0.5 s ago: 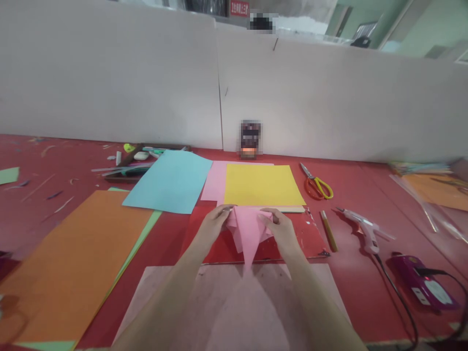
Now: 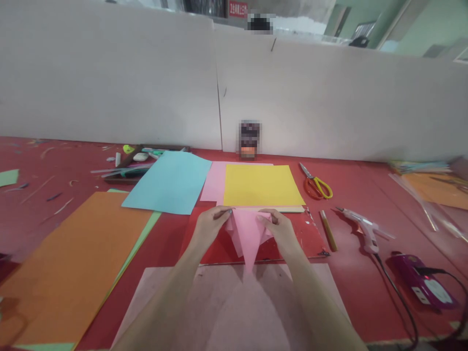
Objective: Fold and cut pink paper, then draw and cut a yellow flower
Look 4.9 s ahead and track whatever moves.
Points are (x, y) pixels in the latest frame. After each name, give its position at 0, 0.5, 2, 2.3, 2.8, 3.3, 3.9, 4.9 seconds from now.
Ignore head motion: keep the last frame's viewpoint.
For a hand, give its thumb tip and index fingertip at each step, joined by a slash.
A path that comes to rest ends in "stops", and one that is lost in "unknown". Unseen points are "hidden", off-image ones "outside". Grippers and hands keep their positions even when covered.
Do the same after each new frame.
folded pink paper: (249, 232) (250, 233) (246, 238) (246, 240) (246, 248) (244, 266) stops
left hand: (230, 213)/(234, 211) (231, 214)/(232, 214) (235, 213)/(235, 220) (239, 217)/(238, 222) (242, 221)/(240, 224) (241, 238)/(236, 243) (245, 234)/(237, 242) (246, 233)/(238, 241)
right hand: (259, 217)/(260, 214) (260, 217)/(260, 213) (258, 217)/(255, 217) (258, 219)/(255, 219) (255, 223)/(255, 228) (248, 239)/(248, 243) (251, 232)/(259, 244) (250, 231)/(266, 241)

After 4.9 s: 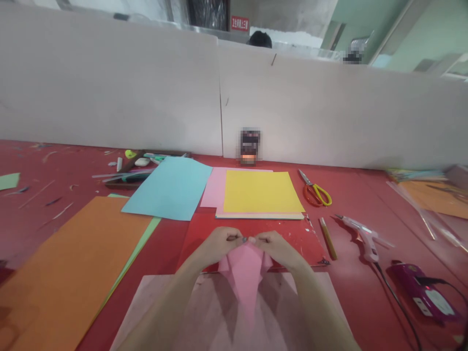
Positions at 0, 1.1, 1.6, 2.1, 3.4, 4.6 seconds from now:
folded pink paper: (246, 271) (250, 280) (249, 266) (249, 254) (247, 248) (242, 248)
left hand: (246, 240)/(238, 249) (251, 249)/(233, 258) (247, 236)/(238, 247) (238, 222)/(229, 237) (237, 222)/(229, 235) (231, 219)/(230, 228)
right hand: (251, 238)/(266, 248) (250, 245)/(267, 254) (253, 229)/(268, 243) (262, 223)/(270, 239) (261, 223)/(269, 237) (258, 223)/(267, 239)

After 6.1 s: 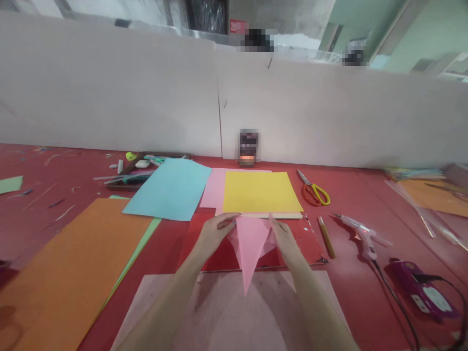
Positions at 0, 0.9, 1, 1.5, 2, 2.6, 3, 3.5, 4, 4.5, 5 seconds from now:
folded pink paper: (251, 242) (246, 233) (246, 233) (250, 229) (249, 232) (248, 234) (248, 231) (250, 232) (249, 232) (249, 229) (253, 244)
left hand: (235, 224)/(240, 217) (233, 219)/(232, 229) (233, 219)/(232, 229) (232, 222)/(237, 221) (236, 224)/(239, 219) (238, 225)/(239, 224) (237, 225)/(237, 223) (232, 223)/(237, 224) (232, 224)/(237, 222) (230, 225)/(235, 225) (237, 232)/(236, 236)
right hand: (268, 216)/(264, 232) (256, 227)/(251, 228) (256, 227)/(251, 227) (263, 221)/(259, 223) (265, 226)/(261, 229) (263, 227)/(258, 226) (259, 228)/(255, 222) (265, 225)/(263, 222) (265, 226)/(262, 221) (264, 225)/(259, 220) (266, 217)/(264, 217)

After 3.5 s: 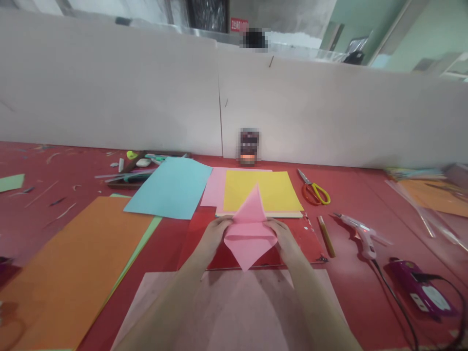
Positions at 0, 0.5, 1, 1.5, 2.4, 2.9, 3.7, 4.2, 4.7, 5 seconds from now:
folded pink paper: (250, 230) (250, 230) (250, 227) (253, 242) (254, 243) (252, 245) (252, 234) (253, 227) stops
left hand: (232, 222)/(237, 222) (232, 223)/(237, 220) (231, 224)/(235, 224) (237, 231)/(237, 234) (238, 233)/(236, 236) (236, 233)/(235, 236) (235, 226)/(238, 229) (235, 223)/(239, 221) (232, 222)/(236, 217) (228, 215)/(235, 215)
right hand: (265, 224)/(263, 221) (265, 225)/(262, 220) (264, 223)/(259, 219) (266, 216)/(265, 216) (268, 218)/(266, 214) (267, 218)/(266, 206) (260, 220)/(256, 215) (266, 218)/(263, 217) stops

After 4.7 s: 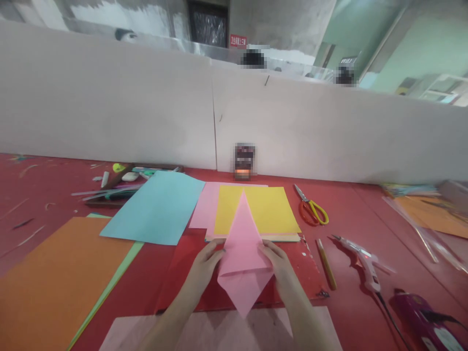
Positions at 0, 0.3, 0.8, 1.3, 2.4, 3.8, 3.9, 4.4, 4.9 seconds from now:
folded pink paper: (244, 256) (244, 254) (245, 271) (239, 234) (245, 242) (245, 246) (244, 247) (243, 237) (227, 242)
left hand: (225, 251)/(229, 244) (220, 243)/(229, 241) (236, 252)/(234, 250) (218, 266)/(233, 259) (217, 253)/(223, 248) (219, 241)/(226, 238) (220, 242)/(226, 241) (199, 236)/(224, 229) (219, 239)/(223, 241)
right hand: (259, 246)/(256, 243) (260, 247)/(258, 244) (262, 249)/(255, 243) (264, 245)/(256, 238) (264, 263)/(258, 270) (261, 245)/(258, 249) (261, 245)/(259, 250) (260, 259)/(253, 251) (253, 252)/(237, 242)

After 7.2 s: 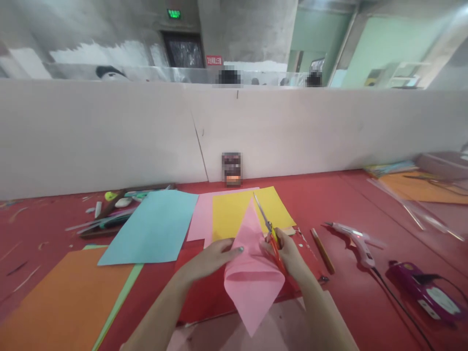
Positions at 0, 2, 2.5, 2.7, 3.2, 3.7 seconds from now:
folded pink paper: (253, 265) (203, 184) (213, 191) (230, 197) stops
scissors with red and yellow handles: (271, 234) (255, 240) (238, 254) (244, 251) stops
left hand: (239, 245)/(234, 253) (204, 195)/(203, 195) (213, 200)/(213, 202) (226, 207)/(225, 208) stops
right hand: (261, 244)/(270, 243) (249, 242)/(245, 241) (231, 257)/(236, 265) (237, 251)/(240, 263) stops

